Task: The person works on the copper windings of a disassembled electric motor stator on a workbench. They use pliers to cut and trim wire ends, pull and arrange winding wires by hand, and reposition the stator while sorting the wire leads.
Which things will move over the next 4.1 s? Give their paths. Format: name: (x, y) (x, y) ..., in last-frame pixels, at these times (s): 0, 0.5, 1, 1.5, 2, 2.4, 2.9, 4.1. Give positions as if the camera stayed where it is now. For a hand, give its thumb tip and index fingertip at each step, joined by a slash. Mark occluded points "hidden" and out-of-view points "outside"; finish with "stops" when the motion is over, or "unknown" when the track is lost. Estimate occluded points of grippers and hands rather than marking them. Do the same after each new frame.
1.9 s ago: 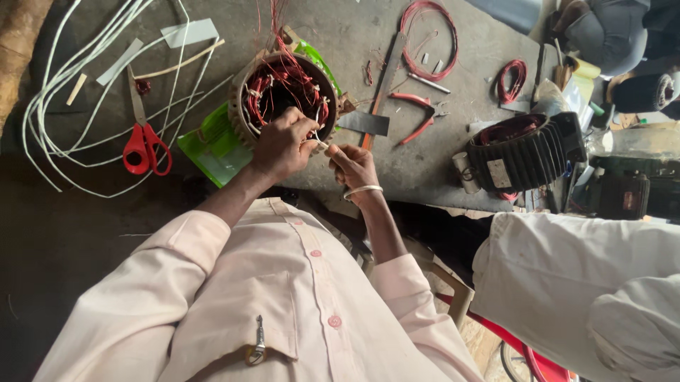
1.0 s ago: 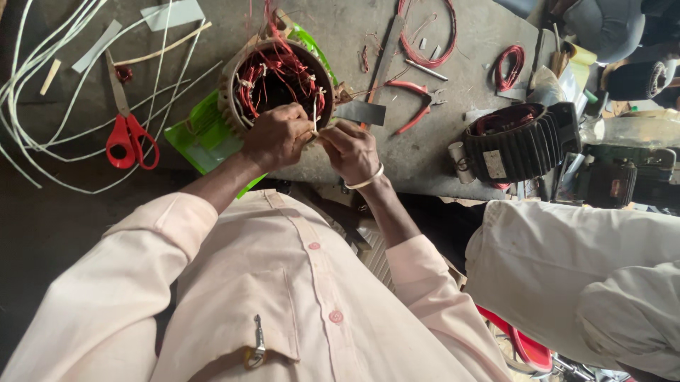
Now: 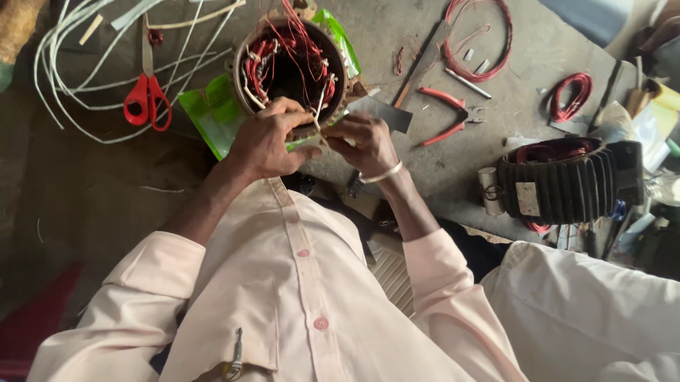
cream insulation sleeve: (318, 127) (315, 129) (307, 125) (297, 121) (303, 123) (294, 125) (302, 122) (238, 36)
left hand: (315, 152)/(308, 115) (297, 139)/(293, 97) (299, 162)/(294, 124) (276, 117)/(289, 121) (281, 114)/(287, 124) (272, 116)/(289, 124) (277, 113)/(283, 117) (243, 117)/(234, 100)
right hand: (325, 141)/(324, 131) (316, 140)/(300, 113) (318, 140)/(299, 118) (307, 128)/(308, 119) (313, 131)/(305, 119) (311, 127)/(296, 121) (318, 125)/(309, 118) (367, 130)/(369, 117)

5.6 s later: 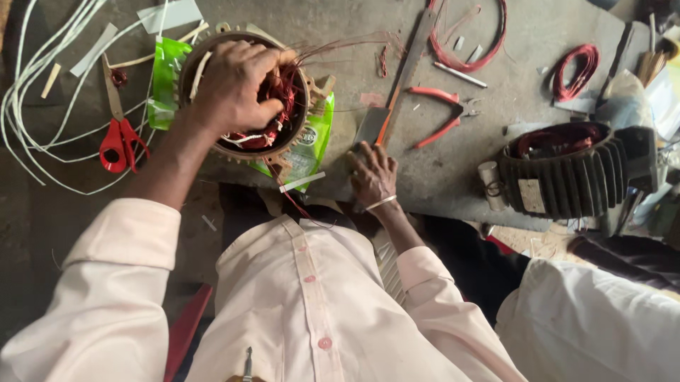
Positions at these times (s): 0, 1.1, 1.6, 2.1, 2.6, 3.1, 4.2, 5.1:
left hand: (277, 104)/(287, 60) outside/(142, 8) (260, 123)/(259, 110) (274, 133)/(264, 129) (280, 130)/(274, 111) (282, 109)/(276, 108) (305, 111)/(296, 108) (332, 133)/(327, 115)
right hand: (349, 181)/(348, 151) (431, 61)/(409, 62) (276, 118)/(279, 111) (341, 107)/(337, 126) (436, 61)/(416, 87) (404, 150)/(432, 138) (343, 118)/(326, 109) (465, 147)/(459, 137)

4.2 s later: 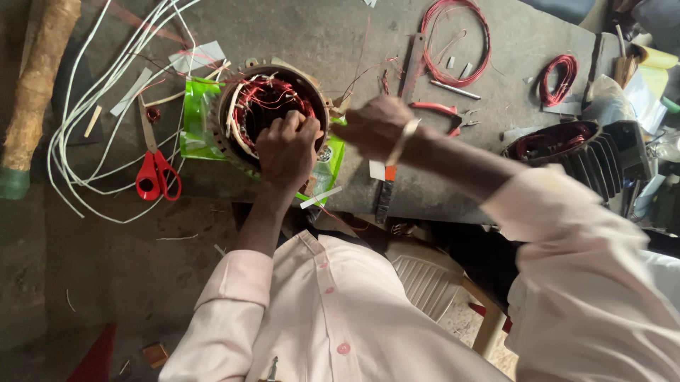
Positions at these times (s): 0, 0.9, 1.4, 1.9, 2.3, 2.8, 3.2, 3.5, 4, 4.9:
left hand: (321, 130)/(313, 128) (348, 146)/(343, 131) (290, 101)/(296, 101) (295, 194)/(296, 169) (290, 167)/(288, 167) (341, 163)/(341, 153) (320, 132)/(319, 129) (298, 139)/(297, 139) (349, 140)/(349, 128) (340, 164)/(334, 126)
right hand: (356, 133)/(340, 127) (472, 145)/(466, 137) (360, 125)/(363, 109) (312, 108)/(314, 102) (375, 133)/(375, 135) (383, 149)/(383, 140) (411, 152)/(403, 148) (323, 195)/(336, 166) (321, 142)/(332, 120) (315, 144)/(329, 118)

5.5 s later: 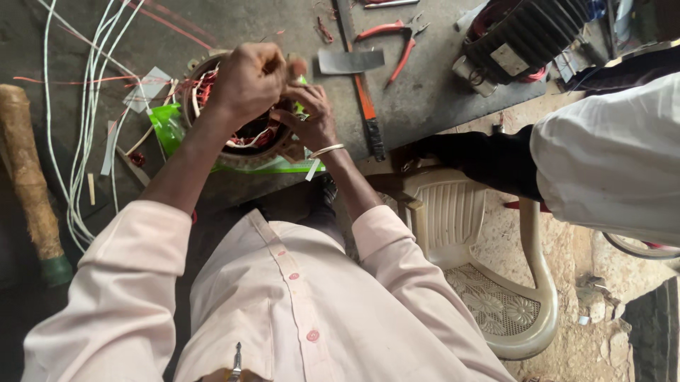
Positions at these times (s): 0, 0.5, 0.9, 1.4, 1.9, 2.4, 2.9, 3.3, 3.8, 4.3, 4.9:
open motor stator with copper windings: (240, 108) (234, 110) (238, 109) (242, 107) (242, 105) (243, 100) (245, 99) (244, 99) (254, 98) (254, 96) (249, 98)
red-handled cutting pliers: (402, 40) (402, 40) (402, 40) (397, 33) (445, 90) (302, 158) (289, 150) (276, 156) (284, 143) (287, 145) (277, 132)
left hand: (295, 67)/(284, 75) (272, 102)/(264, 89) (259, 97)/(250, 103) (244, 98)/(240, 99) (245, 98)/(240, 99) (249, 102)/(242, 107) (248, 108)/(241, 114) (259, 115)/(252, 119) (277, 114)/(274, 118) (270, 117)/(278, 116) (262, 105)/(262, 106)
right hand: (272, 114)/(280, 90) (269, 113)/(275, 103) (337, 87)/(338, 68) (396, 50)/(402, 52) (434, 116)/(426, 101) (319, 175)/(287, 172) (304, 169)/(273, 169) (286, 164)/(278, 195) (286, 177)/(287, 193) (295, 161)/(294, 186) (294, 165)/(295, 178)

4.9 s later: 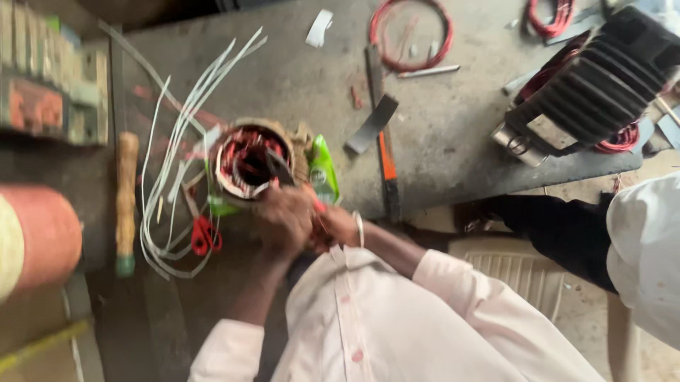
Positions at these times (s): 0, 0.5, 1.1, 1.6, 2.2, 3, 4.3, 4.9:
red-handled cutting pliers: (294, 187) (394, 194) (425, 155) stops
short piece of copper wire: hidden (194, 247) (257, 233) (258, 259) (244, 240) (229, 237) (278, 239) (296, 227)
left hand: (270, 166)/(267, 168) (204, 238)/(197, 237) (259, 234)/(260, 228) (258, 261)/(262, 256) (266, 243)/(270, 242) (253, 232)/(252, 232) (273, 237)/(273, 231) (291, 228)/(289, 227)
right hand: (305, 218)/(306, 229) (398, 204)/(392, 205) (267, 250)/(255, 227) (262, 265)/(265, 260) (275, 261)/(259, 252) (272, 246)/(272, 223) (283, 251)/(285, 235) (302, 247)/(303, 228)

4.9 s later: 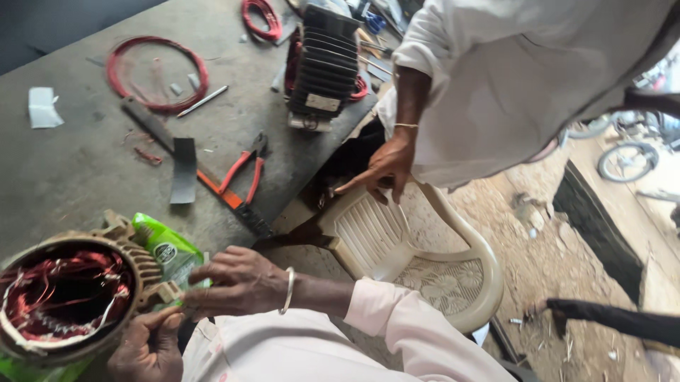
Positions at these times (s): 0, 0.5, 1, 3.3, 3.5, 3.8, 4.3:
short piece of copper wire: (181, 306) (205, 291) hidden hidden hidden (207, 319) (203, 310)
left hand: (175, 314)/(171, 315) (190, 296)/(188, 291) (193, 292)/(196, 288) unknown
right hand: (204, 314)/(192, 295) (223, 295)/(228, 280) (224, 330)/(219, 308) (240, 322)/(232, 309) (231, 323)/(233, 311) (221, 326)/(226, 316) (225, 312)/(226, 302)

